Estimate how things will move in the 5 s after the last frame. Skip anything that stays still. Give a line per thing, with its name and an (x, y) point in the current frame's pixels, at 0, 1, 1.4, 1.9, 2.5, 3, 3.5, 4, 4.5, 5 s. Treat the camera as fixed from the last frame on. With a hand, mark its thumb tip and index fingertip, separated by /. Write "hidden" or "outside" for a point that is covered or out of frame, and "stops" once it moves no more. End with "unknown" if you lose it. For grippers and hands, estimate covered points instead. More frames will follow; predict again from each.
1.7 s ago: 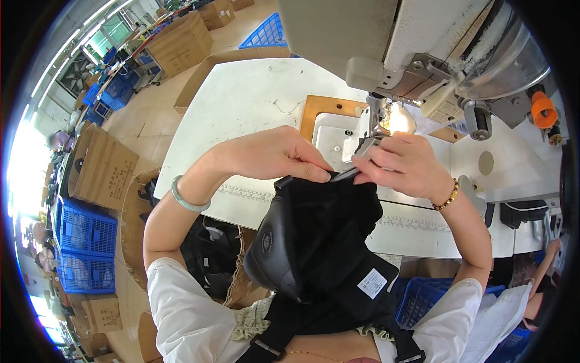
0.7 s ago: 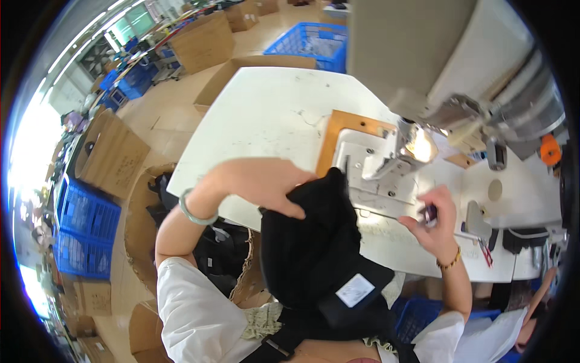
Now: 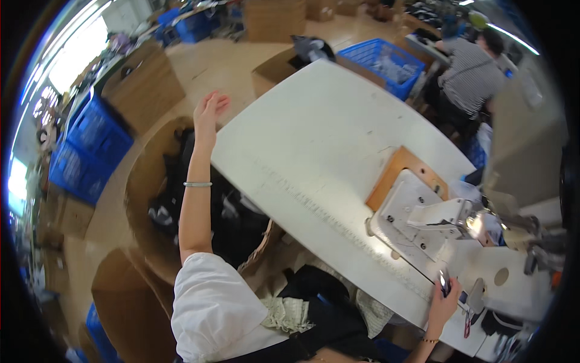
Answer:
black pouch with white label: hidden hidden (181, 137) (166, 137) (367, 140) (357, 119) (384, 139) (388, 143) (373, 154) (375, 153)
blue-handled thread snips: (444, 283) (449, 297) stops
left hand: (215, 97)/(222, 94) (200, 145)/(191, 126) (195, 150)/(188, 141) (156, 143)/(157, 140) (301, 120)/(311, 119) (333, 119)/(318, 80) (343, 172)/(335, 159) (370, 144)/(376, 177) (382, 169)/(389, 185) (376, 170)/(362, 197)
right hand: (440, 284)/(449, 280) (439, 237)/(447, 233) (429, 237)/(439, 228) (427, 235)/(438, 226) (371, 151)/(378, 112) (362, 97)/(371, 91) (398, 169)/(406, 163) (405, 189)/(411, 186) (414, 196)/(401, 214) (389, 204)/(381, 221)

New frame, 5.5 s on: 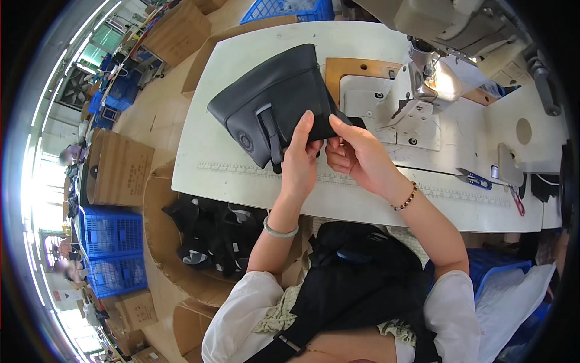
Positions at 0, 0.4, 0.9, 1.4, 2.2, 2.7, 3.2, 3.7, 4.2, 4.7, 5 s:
black pouch with white label: (275, 103) (278, 100) (281, 92) (280, 58) (356, 60) (343, 60) (351, 59) (342, 66) (352, 73) (367, 82) (368, 85)
left hand: (302, 114)/(309, 140) (306, 110)/(310, 137) (311, 108)/(320, 115) (339, 45)/(344, 53) (389, 39)/(391, 37) (374, 56)/(371, 50) (382, 45)/(391, 41) (384, 62)/(385, 63) (387, 74)/(387, 61) (397, 82)/(396, 82) (391, 82)/(393, 90)
right hand: (340, 118)/(344, 146) (336, 119)/(341, 146) (342, 116)/(357, 135) (412, 127)/(405, 132) (442, 67)/(440, 58) (444, 68)/(445, 60) (453, 87)/(447, 71) (452, 98)/(447, 82) (456, 111)/(453, 97) (457, 116)/(459, 104) (448, 116)/(453, 98)

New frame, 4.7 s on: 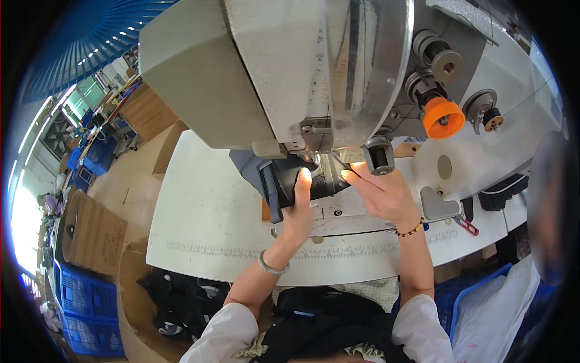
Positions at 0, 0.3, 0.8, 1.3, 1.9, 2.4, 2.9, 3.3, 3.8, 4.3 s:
right hand: (359, 186)/(356, 177) (354, 187)/(352, 173) (353, 183)/(351, 172) (355, 184)/(352, 173) (356, 184)/(352, 173) (355, 184)/(352, 174) (356, 185)/(353, 177) (354, 181)/(355, 175) (358, 180)/(361, 180) (362, 174)/(362, 173)

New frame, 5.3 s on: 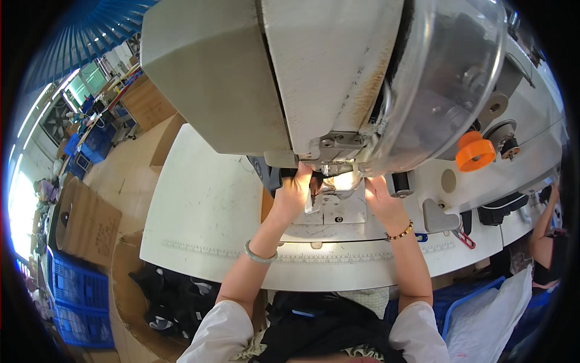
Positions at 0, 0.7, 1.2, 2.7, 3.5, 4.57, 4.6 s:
black pouch with white label: (272, 173) (268, 173) (267, 174) (298, 161) (291, 139) (293, 168) (293, 168)
left hand: (306, 164)/(308, 165) (302, 157)/(312, 162) (300, 159)/(307, 170) (263, 137)/(275, 130) (304, 138)/(303, 137) (309, 178)/(309, 169) (307, 181)/(309, 167)
right hand: (363, 183)/(363, 170) (366, 176)/(364, 164) (360, 164)/(365, 155) (352, 137)/(348, 127) (367, 140)/(356, 137) (361, 156)/(358, 172) (363, 156)/(360, 173)

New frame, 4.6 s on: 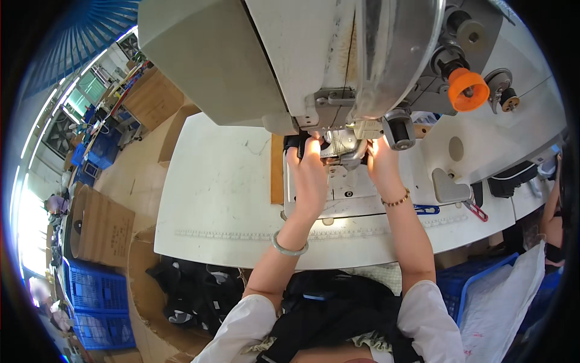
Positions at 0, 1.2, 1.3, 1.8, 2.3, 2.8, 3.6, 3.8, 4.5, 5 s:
black pouch with white label: (299, 144) (325, 158) (323, 160) (327, 164) (327, 167) (328, 165) (327, 161) stops
left hand: (314, 156)/(315, 142) (317, 163)/(315, 158) (317, 165)/(316, 160) (316, 167)/(317, 159) (314, 169)/(317, 160) (322, 176)/(317, 158) (320, 166)/(318, 154) (319, 163)/(319, 153) (316, 159)/(319, 152) (319, 166)/(319, 154)
right hand: (368, 128)/(366, 145) (360, 146)/(382, 158) (359, 149)/(382, 159) (363, 153)/(381, 162) (365, 154)/(379, 165) (364, 152)/(379, 162) (366, 148)/(375, 161) stops

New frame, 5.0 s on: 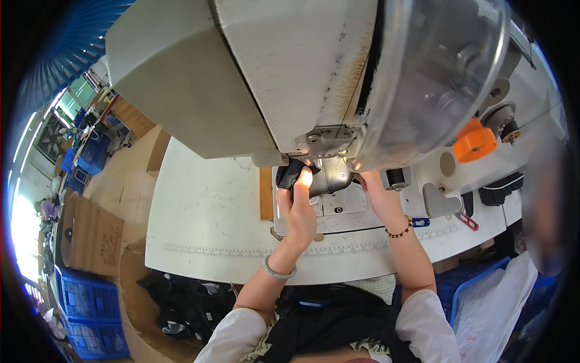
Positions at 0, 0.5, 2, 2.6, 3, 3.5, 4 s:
black pouch with white label: (317, 177) (314, 173) (310, 171) (310, 169) stops
left hand: (308, 184)/(308, 172) (306, 177)/(308, 165) (296, 160)/(306, 169) (299, 155)/(307, 161) (299, 159)/(305, 156) stops
right hand: (358, 165)/(365, 175) (360, 164)/(361, 166) (360, 164)/(353, 146) (360, 156)/(354, 141) (360, 153)/(358, 144) (357, 152)/(357, 144) (358, 156)/(362, 160)

